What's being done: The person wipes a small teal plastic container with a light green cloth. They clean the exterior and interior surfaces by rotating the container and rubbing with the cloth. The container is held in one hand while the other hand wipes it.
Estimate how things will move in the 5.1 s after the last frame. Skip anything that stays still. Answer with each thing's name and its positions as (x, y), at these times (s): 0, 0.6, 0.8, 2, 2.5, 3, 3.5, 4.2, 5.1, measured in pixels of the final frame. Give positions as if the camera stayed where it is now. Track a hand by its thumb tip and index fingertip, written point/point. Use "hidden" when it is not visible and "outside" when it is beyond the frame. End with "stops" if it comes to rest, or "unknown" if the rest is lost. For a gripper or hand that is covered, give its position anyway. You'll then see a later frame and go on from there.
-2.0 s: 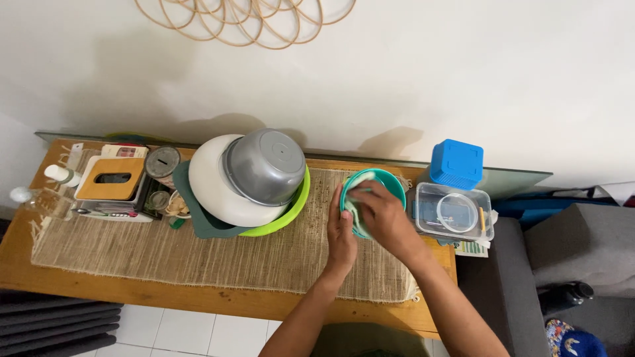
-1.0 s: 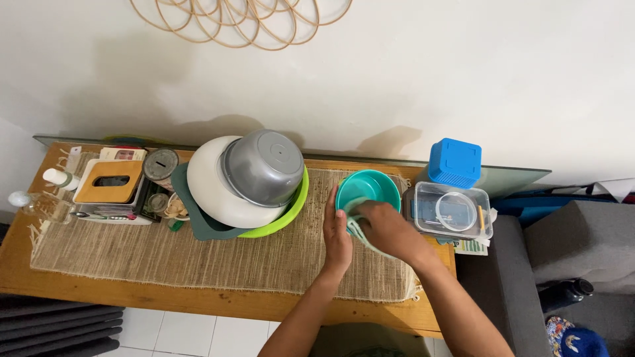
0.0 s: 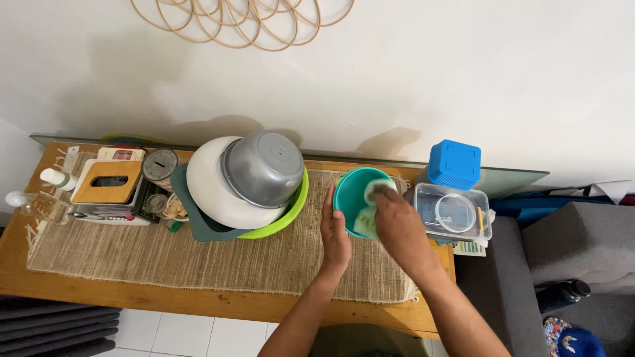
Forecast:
light green cloth: (372, 208) (375, 206) (352, 217) (352, 219) (352, 206) (365, 203) (365, 201) (362, 202) (348, 206)
right hand: (381, 205)/(368, 200) (384, 204)/(370, 199) (357, 219)/(341, 216) (351, 215)/(339, 208) (356, 220)/(350, 222) (362, 219)/(360, 219) (380, 215)/(364, 208) (364, 210)/(362, 206) (350, 204)/(343, 193)

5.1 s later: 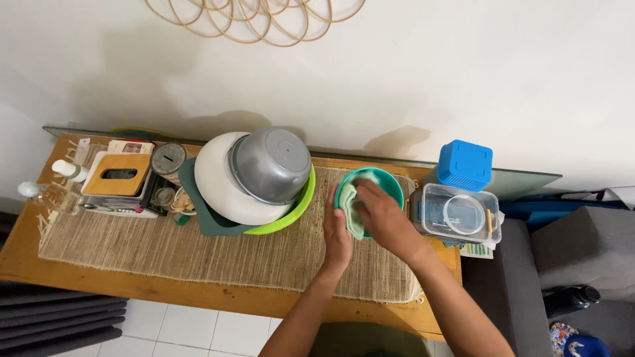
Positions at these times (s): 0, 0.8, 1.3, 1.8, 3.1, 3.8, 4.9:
light green cloth: (354, 203) (360, 213) (360, 199) (361, 198) (368, 207) (372, 200) (367, 190)
right hand: (356, 202)/(350, 190) (368, 209)/(361, 208) (368, 203)/(359, 201) (364, 203)/(354, 192) (372, 219)/(366, 212) (371, 214)/(366, 210) (368, 201)/(356, 193)

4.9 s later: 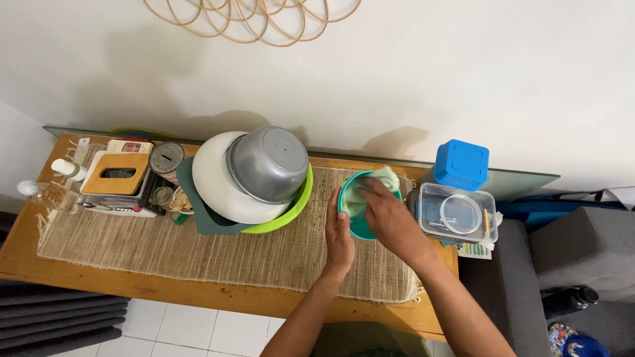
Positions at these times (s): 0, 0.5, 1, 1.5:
light green cloth: (366, 189) (359, 191) (356, 208) (370, 209)
right hand: (367, 201)/(355, 193) (360, 212)/(340, 201) (356, 226)/(344, 219) (373, 221)/(368, 225)

